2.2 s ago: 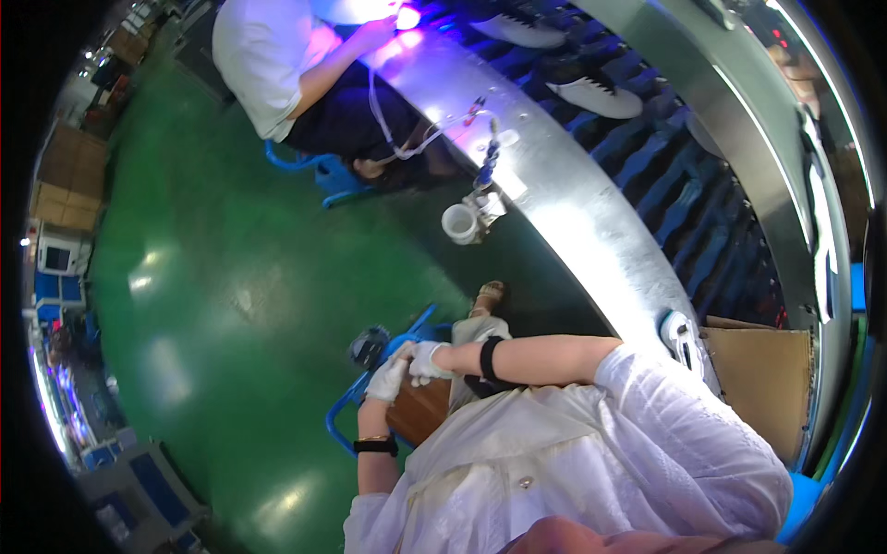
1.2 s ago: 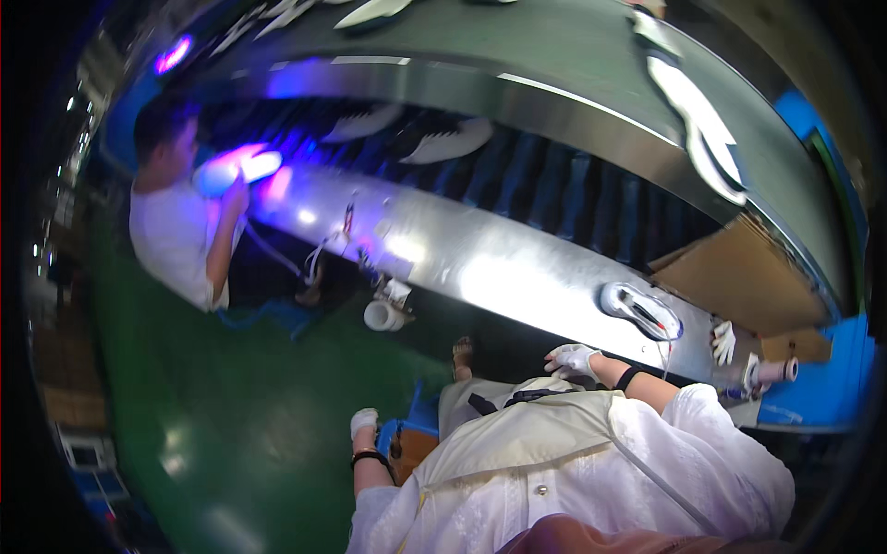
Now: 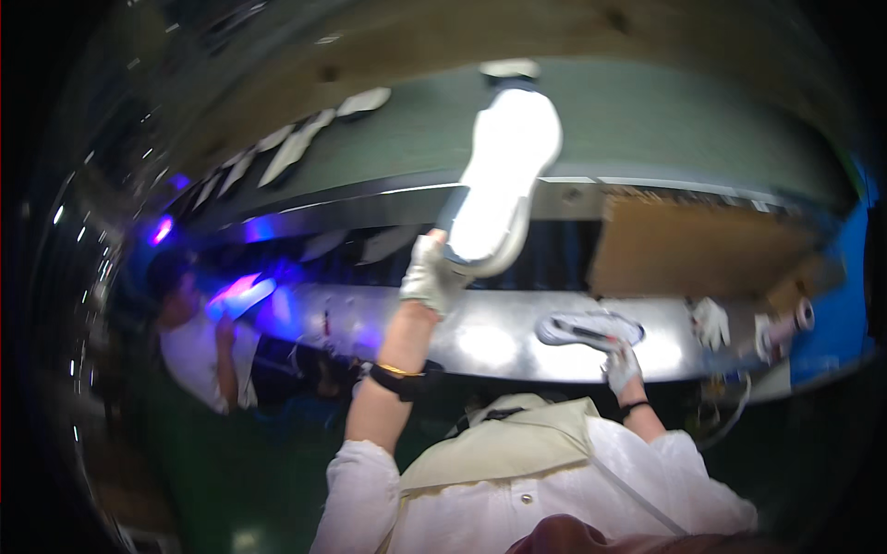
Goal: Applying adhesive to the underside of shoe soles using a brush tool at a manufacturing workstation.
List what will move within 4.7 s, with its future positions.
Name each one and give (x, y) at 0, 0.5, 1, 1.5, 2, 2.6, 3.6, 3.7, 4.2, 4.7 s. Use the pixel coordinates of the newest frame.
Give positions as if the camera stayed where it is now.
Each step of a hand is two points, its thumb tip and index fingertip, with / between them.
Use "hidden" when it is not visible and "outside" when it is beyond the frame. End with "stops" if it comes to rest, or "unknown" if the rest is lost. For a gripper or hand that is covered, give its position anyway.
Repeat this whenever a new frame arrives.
white shoe sole with navy trim: (502, 180) (517, 178) (388, 236) (397, 324) (363, 327) (425, 302) (431, 315) (439, 317) (453, 308) (453, 322)
black and red glue brush with hose: (585, 332) (592, 332) (584, 332) (579, 325) (573, 314) (415, 293) (480, 351) (476, 352) (438, 298) (448, 290)
left hand: (437, 228)/(461, 221) (491, 173)/(518, 179) (340, 247)/(415, 227) (358, 290)/(428, 264) (308, 318)/(374, 284) (368, 285)/(417, 265) (367, 290)/(441, 264) (373, 291)/(438, 268) (378, 284)/(439, 252) (380, 285)/(446, 258)
right hand: (626, 343)/(614, 345) (628, 335)/(616, 338) (604, 321)/(601, 317) (562, 327)/(566, 316) (601, 304)/(592, 300) (482, 307)/(486, 292) (518, 328)/(523, 315) (519, 327)/(525, 314) (474, 274)/(482, 262) (470, 273)/(478, 263)

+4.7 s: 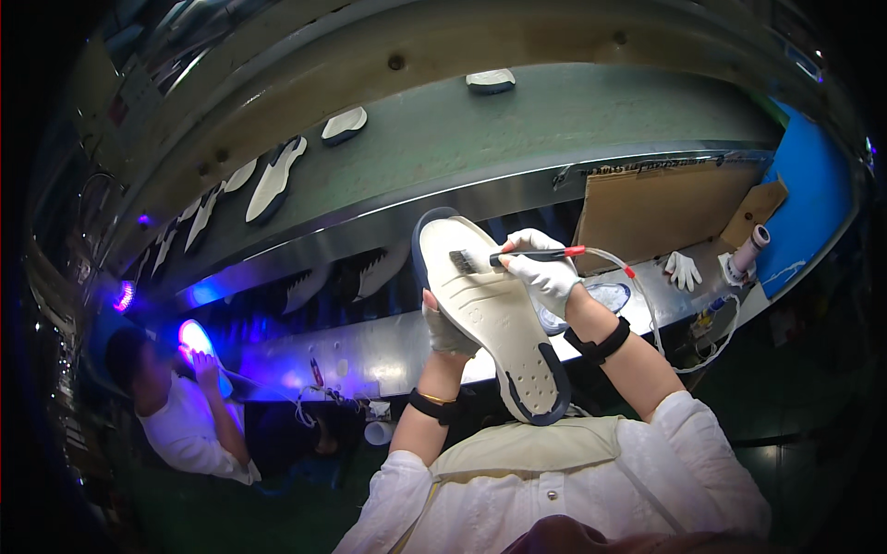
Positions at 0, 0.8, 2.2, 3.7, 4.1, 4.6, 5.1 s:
white shoe sole with navy trim: (489, 313) (481, 315) (468, 321) (466, 324) (447, 314) (424, 295) (412, 298)
black and red glue brush with hose: (518, 256) (505, 253) (481, 324) (534, 328) (525, 335) (513, 366) (527, 349)
left hand: (415, 292)/(465, 258) (404, 293)/(446, 257) (398, 312)/(443, 281) (429, 334)/(466, 313) (424, 328)/(462, 306) (397, 327)/(458, 280) (379, 326)/(431, 266)
right hand: (500, 259)/(504, 250) (484, 255)/(489, 248) (466, 327)/(459, 319) (512, 329)/(514, 324) (502, 344)/(503, 338) (496, 368)/(496, 361) (503, 362)/(506, 355)

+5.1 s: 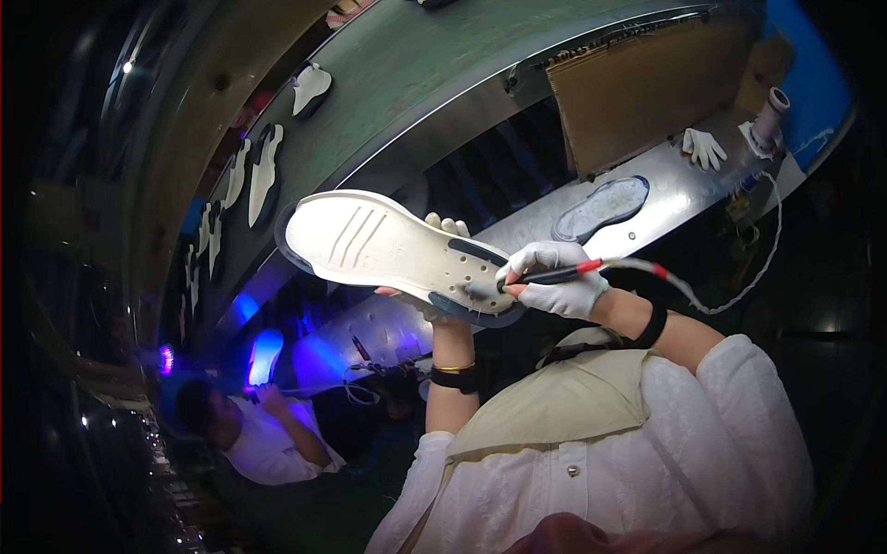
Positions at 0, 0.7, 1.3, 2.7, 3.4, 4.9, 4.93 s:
white shoe sole with navy trim: (399, 256) (370, 243) (424, 215) (422, 260) (533, 327) (489, 301) (489, 302)
black and red glue brush with hose: (535, 278) (535, 282) (532, 289) (540, 287) (545, 272) (447, 242) (456, 255)
left hand: (373, 297)/(409, 216) (357, 292)/(405, 208) (388, 251)/(466, 207) (404, 291)/(434, 255) (503, 315)/(507, 305) (412, 281)/(442, 248) (409, 282)/(439, 250)
right hand: (511, 299)/(512, 291) (516, 310)/(514, 296) (519, 316)/(515, 307) (528, 300)/(527, 301) (535, 284)/(532, 271) (437, 250)/(430, 246) (442, 263)/(434, 263)

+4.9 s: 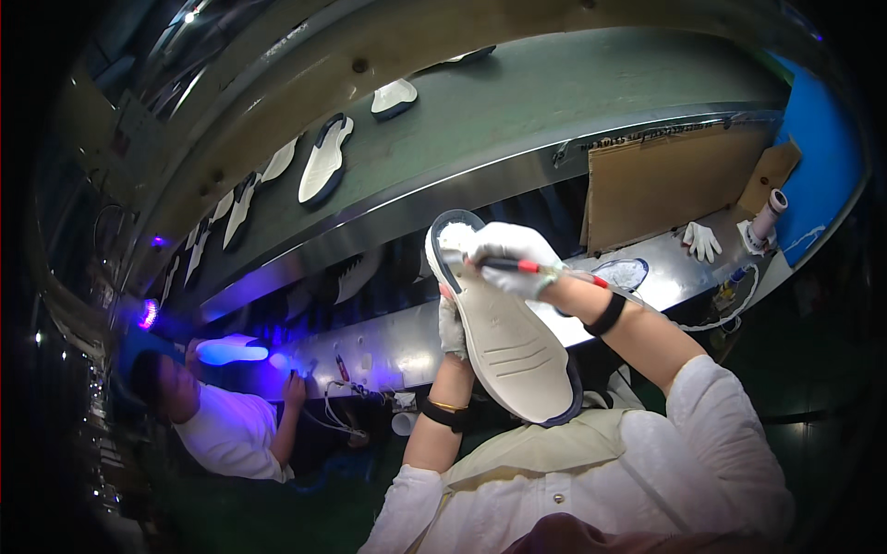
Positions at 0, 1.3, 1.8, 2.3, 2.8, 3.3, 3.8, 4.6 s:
white shoe sole with navy trim: (502, 321) (499, 317) (483, 322) (548, 335) (599, 320) (591, 299) (598, 324) (582, 302)
black and red glue brush with hose: (496, 262) (520, 299) (519, 345) (597, 353) (642, 347) (631, 361) (636, 370) (621, 401)
left hand: (437, 286)/(469, 266) (435, 293)/(465, 268) (421, 292)/(475, 266) (493, 291)/(539, 269) (547, 312)/(596, 297) (546, 308)/(583, 291) (540, 352)/(582, 331) (520, 348)/(573, 303)
right hand: (481, 267)/(477, 263) (502, 304)/(502, 292) (498, 351)/(497, 344) (572, 357)/(572, 350) (622, 347)/(625, 339) (611, 359)/(613, 353) (620, 367)/(624, 362) (599, 400)/(606, 395)

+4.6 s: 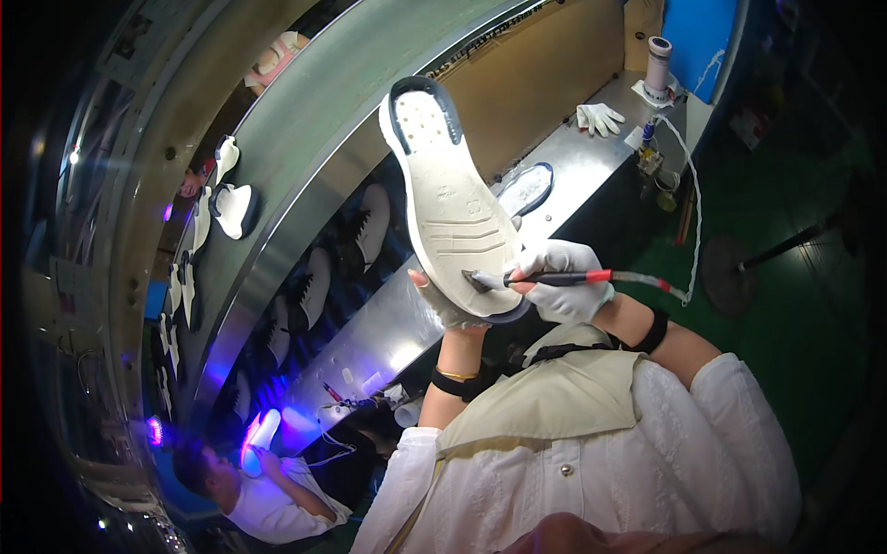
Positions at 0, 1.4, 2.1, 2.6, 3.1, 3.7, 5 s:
white shoe sole with navy trim: (450, 205) (502, 190) (521, 220) (512, 216) (504, 224) (497, 226) (522, 236)
black and red glue brush with hose: (541, 278) (545, 285) (557, 275) (565, 245) (584, 237) (587, 233) (553, 182)
left hand: (406, 271)/(451, 212) (427, 229)/(465, 208) (466, 220)/(491, 213) (453, 229)/(482, 215) (442, 243)/(473, 225) (444, 271)/(474, 249) (472, 294)/(524, 239)
right hand: (518, 288)/(520, 278) (529, 309)/(526, 297) (544, 294)/(543, 286) (556, 258)/(554, 252) (564, 251)/(561, 248) (570, 241)/(568, 239) (526, 169)/(536, 164)

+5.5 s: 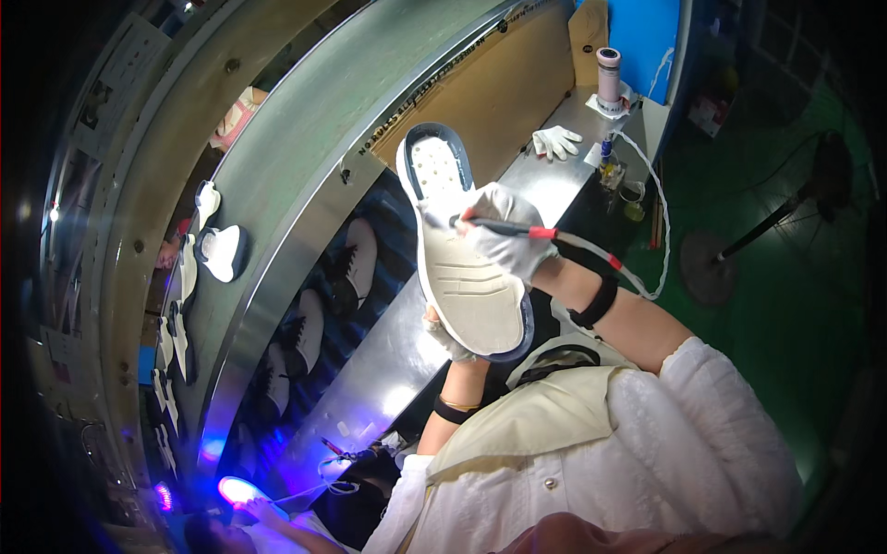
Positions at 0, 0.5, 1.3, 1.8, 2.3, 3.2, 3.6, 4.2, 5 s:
white shoe sole with navy trim: (462, 247) (461, 246) (437, 238) (426, 243) (428, 241) (445, 277) (458, 252) (289, 183) (234, 195)
black and red glue brush with hose: (496, 226) (484, 224) (490, 322) (505, 324) (509, 326) (491, 261) (599, 212) (602, 210) (527, 225)
left hand: (424, 310)/(451, 271) (423, 307)/(447, 268) (404, 304)/(433, 259) (389, 305)/(416, 258) (383, 300)/(414, 258) (398, 324)/(451, 271) (443, 286)/(476, 262) (272, 210)/(301, 166) (279, 223)/(246, 215)
right hand: (462, 220)/(465, 206) (457, 227)/(463, 213) (468, 324)/(464, 315) (482, 338)/(480, 331) (484, 348)/(481, 341) (485, 258)/(478, 259) (601, 220)/(600, 207) (613, 210)/(608, 194) (536, 219)/(534, 213)

